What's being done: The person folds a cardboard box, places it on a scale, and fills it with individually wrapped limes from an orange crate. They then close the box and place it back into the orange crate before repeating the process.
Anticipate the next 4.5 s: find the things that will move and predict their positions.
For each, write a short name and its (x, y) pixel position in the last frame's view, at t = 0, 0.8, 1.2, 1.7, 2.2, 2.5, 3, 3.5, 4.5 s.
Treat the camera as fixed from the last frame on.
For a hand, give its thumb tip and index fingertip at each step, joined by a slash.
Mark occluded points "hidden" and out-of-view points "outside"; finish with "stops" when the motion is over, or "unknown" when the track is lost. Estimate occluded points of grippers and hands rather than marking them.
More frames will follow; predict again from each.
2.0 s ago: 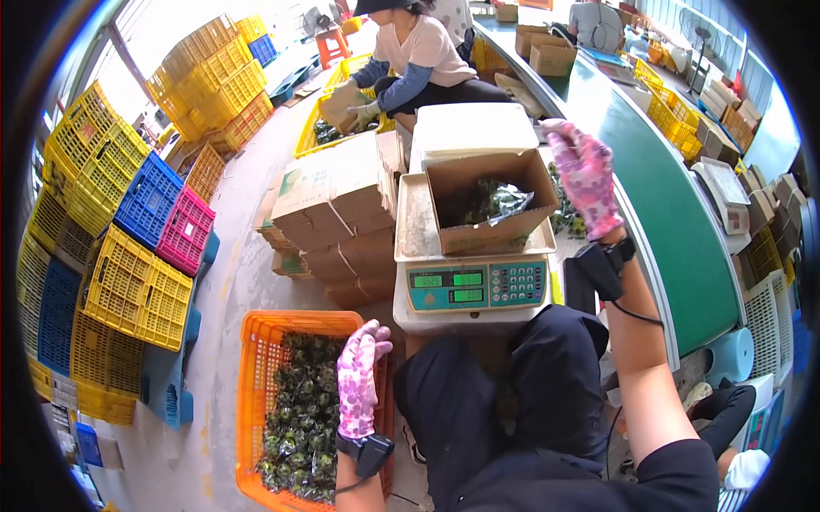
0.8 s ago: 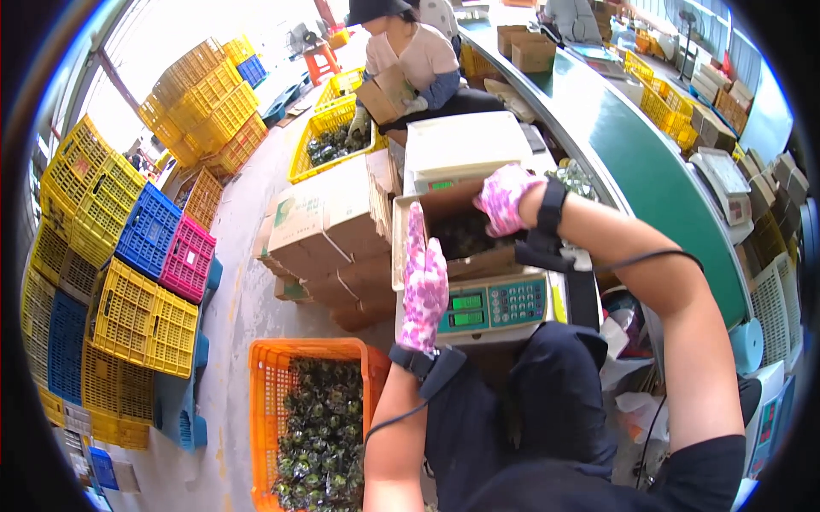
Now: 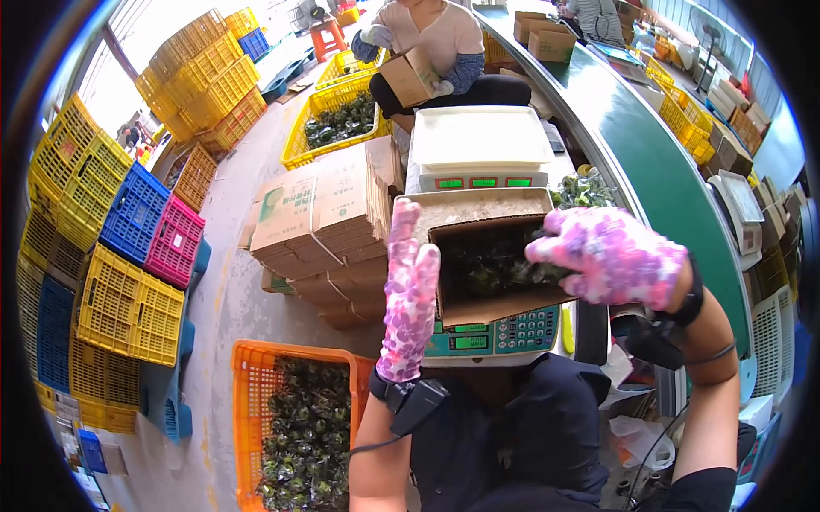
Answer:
open brown cardboard box: (497, 269) (489, 242) (498, 242) (491, 237) (500, 246) (487, 237) (452, 298) stops
plastic-wrapped lime: hidden hidden (504, 197) (511, 201) (518, 205) (501, 161) (330, 398) hidden hidden
left hand: (430, 249)/(412, 205) (433, 218)/(436, 199) (434, 220)/(437, 200) (434, 225)/(437, 206) (439, 219)/(441, 200) (447, 211)/(436, 188) (304, 480)/(302, 478) (284, 453)/(274, 456) (320, 482)/(315, 490)
right hand: (567, 284)/(539, 249) (520, 246)/(497, 244) (493, 224)/(479, 206) (526, 249)/(523, 238) (542, 229)/(491, 198) (503, 167)/(479, 157) (339, 391)/(331, 373) (375, 452)/(356, 446) (376, 443)/(356, 441)

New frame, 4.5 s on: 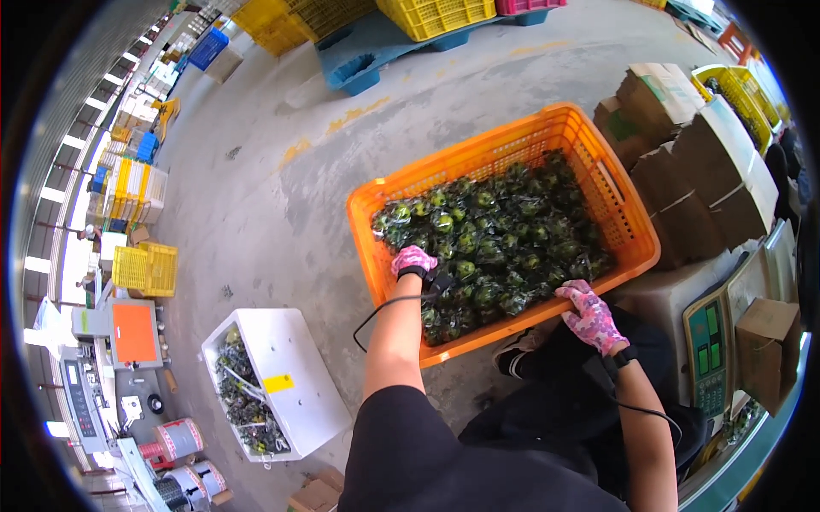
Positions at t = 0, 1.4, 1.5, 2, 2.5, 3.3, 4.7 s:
left hand: (436, 260)/(416, 258) (451, 294)/(428, 272) (441, 296)/(426, 285) (409, 247)/(415, 230) (435, 318)/(420, 309) (418, 255)/(411, 253) (470, 310)/(479, 288)
right hand: (568, 315)/(560, 293) (556, 313)/(553, 296) (546, 313)/(542, 299) stops

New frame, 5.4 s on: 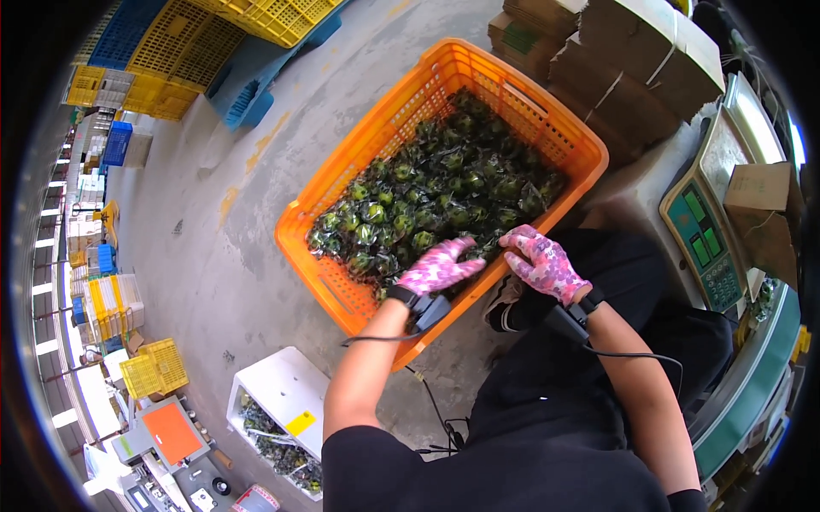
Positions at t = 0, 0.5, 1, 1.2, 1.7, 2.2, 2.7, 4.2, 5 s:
plastic-wrapped lime: (487, 247) (535, 194) (532, 195) (533, 190) (536, 182) (539, 187) (534, 179) (533, 178) hidden
plastic-wrapped lime: hidden hidden hidden hidden hidden hidden hidden (440, 170) (480, 178)
left hand: (478, 264)/(469, 242) (430, 271)/(430, 259) (444, 142)/(425, 121) (474, 159)/(463, 127) (460, 202)/(449, 185) (497, 234)/(488, 219) (462, 194)/(459, 170) (446, 173)/(437, 167) (476, 178)/(484, 169)
right hand: (514, 257)/(508, 244) (549, 193)/(548, 189) (535, 182)/(542, 185) (537, 185)/(540, 185) (537, 188)/(536, 181) (539, 185)/(538, 182) (543, 188)/(538, 177) (539, 186)/(537, 177) (531, 192)/(530, 159)

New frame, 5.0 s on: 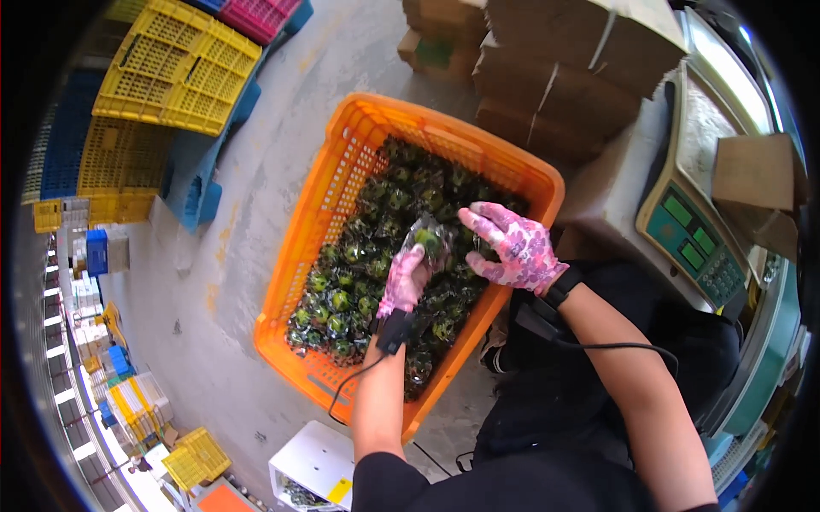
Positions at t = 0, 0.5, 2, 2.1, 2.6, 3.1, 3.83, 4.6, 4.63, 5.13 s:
open brown cardboard box: (758, 189) (758, 189) (770, 197) (793, 228) (772, 364) hidden hidden hidden hidden hidden
folding cardboard box with green print: hidden hidden (715, 380) (715, 380) (572, 297) (591, 312) (611, 344) (612, 351) (617, 351) (615, 341)
plastic-wrapped lime: (428, 242) (794, 240) hidden hidden hidden hidden hidden hidden hidden hidden
left hand: (424, 245)/(431, 229) (528, 244)/(541, 236) (729, 158)/(706, 139) (754, 183)/(735, 161) (528, 273)/(501, 260) (559, 286)/(539, 275) (606, 327)/(569, 288) (589, 355)/(603, 332) (590, 353)/(613, 323) (603, 351)/(601, 315)

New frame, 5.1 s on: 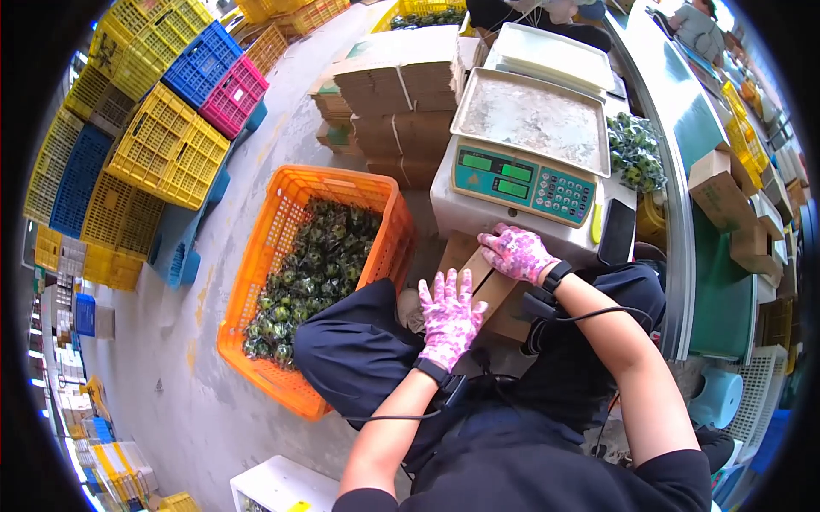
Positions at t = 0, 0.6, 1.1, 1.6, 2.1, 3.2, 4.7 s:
folding cardboard box with green print: (483, 287) (313, 242) (291, 300) (305, 304) (306, 303) (288, 324) (516, 90)
left hand: (483, 304)/(466, 272) (330, 248)/(266, 234) (266, 299)/(256, 317) (280, 308)/(266, 327) (281, 310)/(270, 326) (268, 324)/(277, 304) (444, 128)/(467, 131)
right hand: (489, 252)/(484, 240) (434, 145)/(429, 120) (340, 222)/(349, 206) (310, 229)/(321, 215) (316, 253)/(316, 249) (308, 260)/(310, 240) (576, 65)/(570, 49)

